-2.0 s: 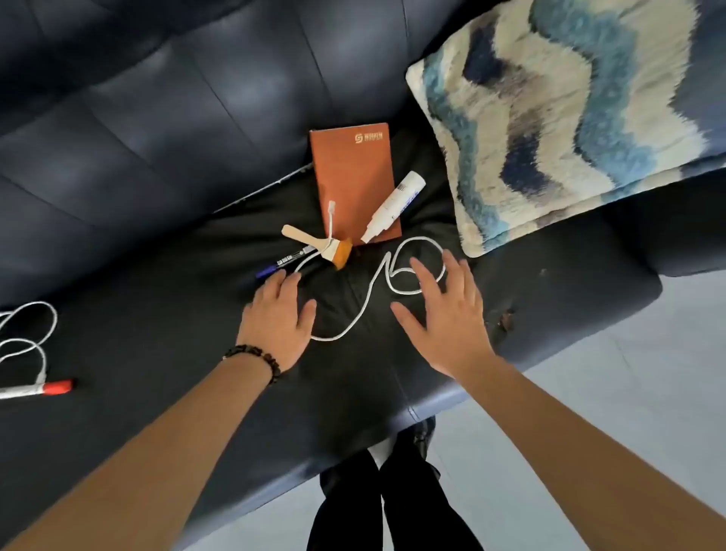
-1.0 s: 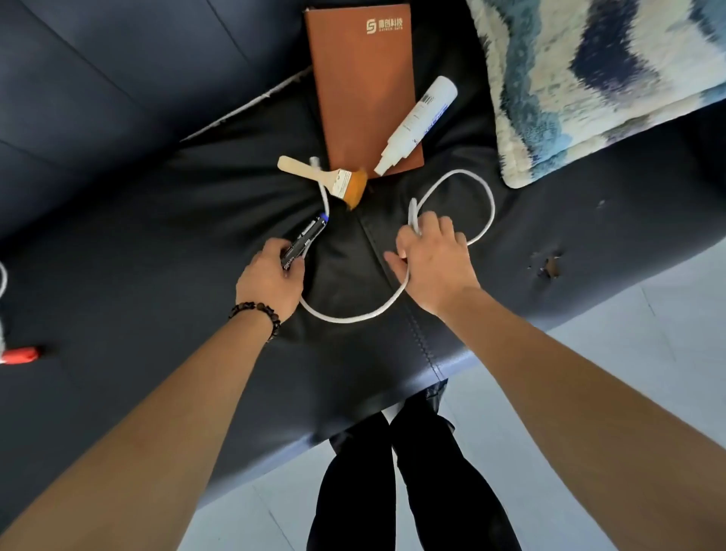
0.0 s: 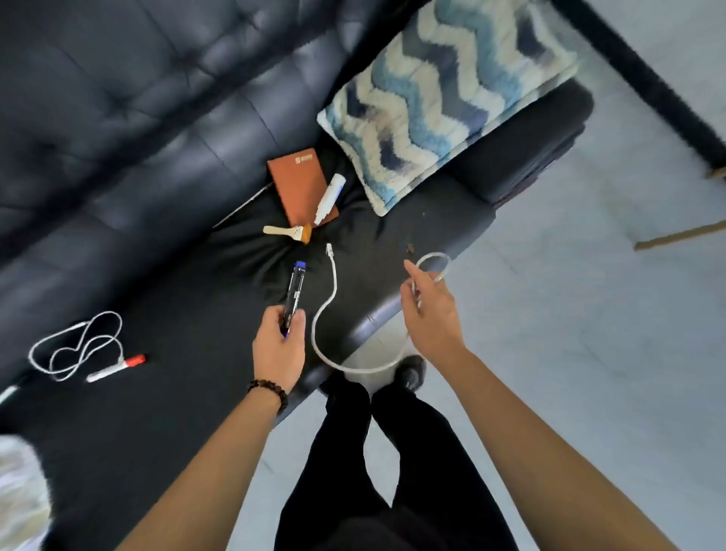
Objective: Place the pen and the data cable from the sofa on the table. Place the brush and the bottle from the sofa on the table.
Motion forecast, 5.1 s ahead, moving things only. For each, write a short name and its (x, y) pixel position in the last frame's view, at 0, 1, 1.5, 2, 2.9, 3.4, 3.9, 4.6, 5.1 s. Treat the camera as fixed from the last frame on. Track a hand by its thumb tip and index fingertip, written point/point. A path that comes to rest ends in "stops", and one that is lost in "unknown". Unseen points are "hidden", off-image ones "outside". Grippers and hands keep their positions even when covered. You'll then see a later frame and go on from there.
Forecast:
blue-capped marker pen: (293, 300) hidden hidden outside outside outside outside outside outside
white data cable: (406, 335) hidden hidden outside outside outside outside stops
left hand: (300, 310)/(299, 318) outside outside outside outside outside outside outside outside
right hand: (407, 285)/(405, 261) outside unknown

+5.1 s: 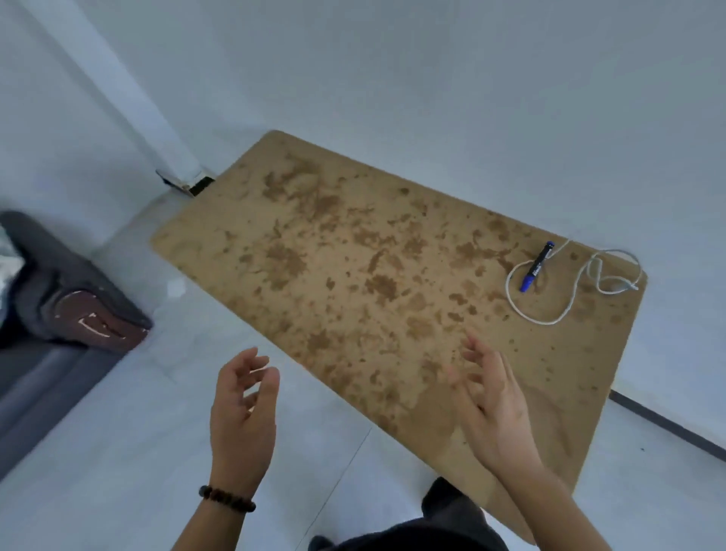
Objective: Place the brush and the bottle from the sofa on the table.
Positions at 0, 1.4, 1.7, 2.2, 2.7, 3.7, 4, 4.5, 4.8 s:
left hand: (271, 371)/(263, 353) outside outside outside outside outside outside outside outside
right hand: (451, 369)/(464, 336) outside outside outside outside outside outside outside outside

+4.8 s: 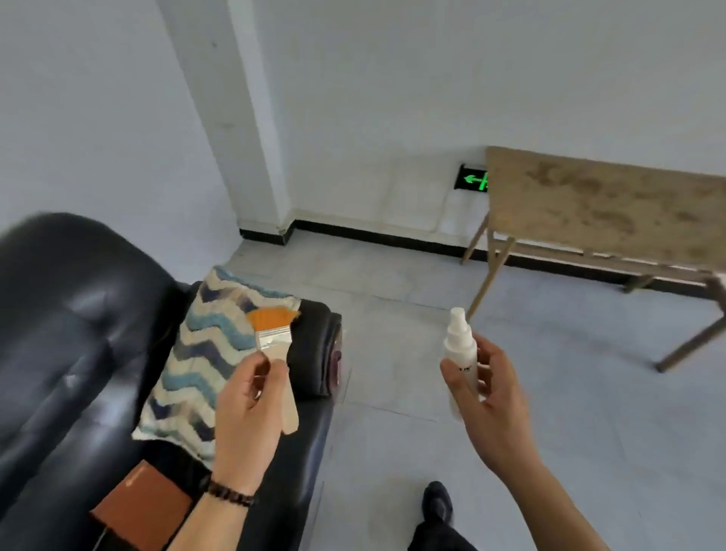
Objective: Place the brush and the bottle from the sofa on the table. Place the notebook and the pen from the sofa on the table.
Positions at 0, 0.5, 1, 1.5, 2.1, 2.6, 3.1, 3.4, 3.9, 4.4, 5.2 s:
wooden brush with orange bristles: (276, 350) (616, 281) (703, 238) outside outside outside outside outside outside hidden hidden
small white spray bottle: (461, 358) outside outside outside outside outside outside outside hidden hidden hidden
left hand: (282, 363)/(287, 374) (644, 291)/(644, 288) outside outside outside outside outside outside outside outside (671, 509)/(638, 550)
right hand: (447, 366)/(465, 337) outside outside outside outside outside outside outside outside outside (535, 373)/(506, 365)

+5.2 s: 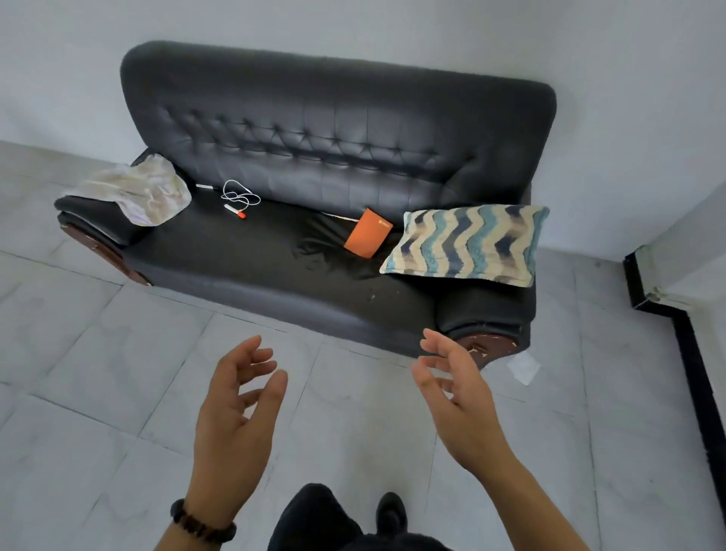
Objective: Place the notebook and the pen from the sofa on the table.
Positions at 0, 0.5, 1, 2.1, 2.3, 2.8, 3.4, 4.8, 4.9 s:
orange-brown notebook: (369, 233) (369, 233) (369, 233) (367, 234) (368, 231) (370, 222) (348, 145) outside outside
red-capped white marker pen: (235, 210) (235, 210) (235, 210) (235, 210) (235, 210) (272, 226) (278, 122) outside outside
left hand: (280, 378)/(264, 340) (281, 211)/(275, 195) (288, 132)/(284, 117) (274, 217)/(256, 212) (248, 205)/(226, 202) (273, 229)/(270, 227) (279, 126)/(280, 122) outside outside
right hand: (417, 364)/(423, 333) (365, 212)/(371, 193) (349, 142)/(356, 131) (350, 241)/(369, 233) (350, 241)/(369, 232) (357, 234)/(369, 228) (345, 149)/(360, 145) outside outside

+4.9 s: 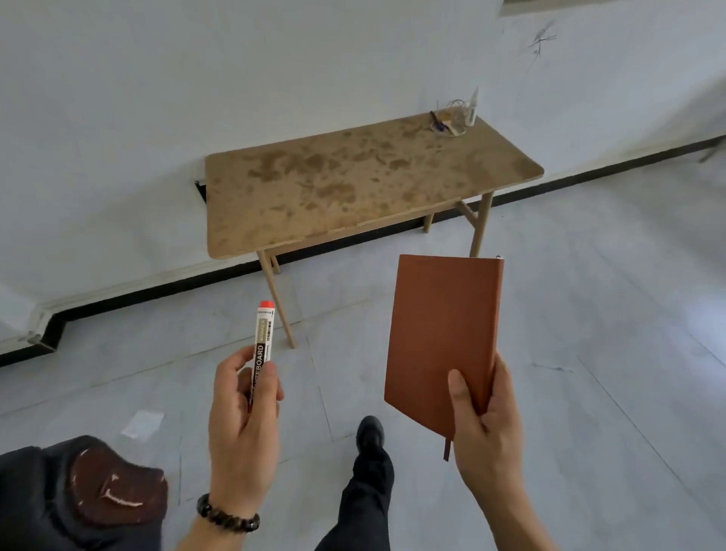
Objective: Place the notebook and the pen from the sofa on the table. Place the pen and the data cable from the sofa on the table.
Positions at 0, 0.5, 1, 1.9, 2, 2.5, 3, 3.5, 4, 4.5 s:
orange-brown notebook: (444, 341) (530, 145) (526, 91) (461, 111) (445, 109) (422, 122) stops
red-capped white marker pen: (262, 352) (426, 98) (478, 57) (437, 82) (432, 81) (426, 94) (446, 106) (451, 115) stops
left hand: (269, 370)/(270, 354) (424, 119)/(427, 115) (472, 74)/(477, 72) (436, 93)/(438, 88) (431, 93)/(434, 86) (426, 101)/(428, 99) (448, 104)/(443, 109) (448, 107)/(443, 111) (467, 111)/(464, 111) (501, 137)/(492, 135)
right hand: (458, 374)/(474, 342) (534, 164)/(549, 145) (536, 93)/(543, 82) (473, 100)/(472, 101) (459, 97)/(458, 98) (446, 110)/(443, 110) (466, 136)/(471, 127) (466, 138)/(471, 128) (498, 104)/(499, 114) (506, 86)/(494, 91)

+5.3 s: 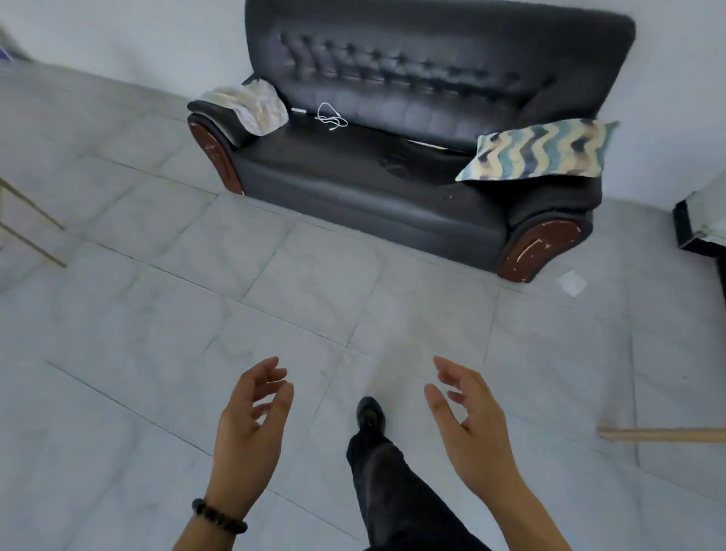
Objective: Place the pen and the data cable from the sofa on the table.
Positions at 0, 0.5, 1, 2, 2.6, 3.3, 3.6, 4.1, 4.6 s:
black-capped white marker pen: (301, 111) (301, 111) (301, 111) (301, 111) (301, 111) (297, 117) (281, 106) outside outside
white data cable: (331, 117) (331, 117) (331, 117) (331, 117) (331, 117) (319, 130) (302, 127) outside outside
left hand: (286, 386)/(282, 362) (192, 159)/(184, 145) (186, 44)/(183, 34) (271, 67)/(273, 64) (302, 116)/(299, 107) (296, 117)/(295, 117) (283, 109)/(280, 106) outside outside
right hand: (430, 389)/(433, 361) (293, 138)/(293, 129) (256, 44)/(259, 38) (300, 66)/(303, 61) (309, 116)/(333, 111) (311, 124)/(318, 126) (297, 120)/(301, 126) outside outside

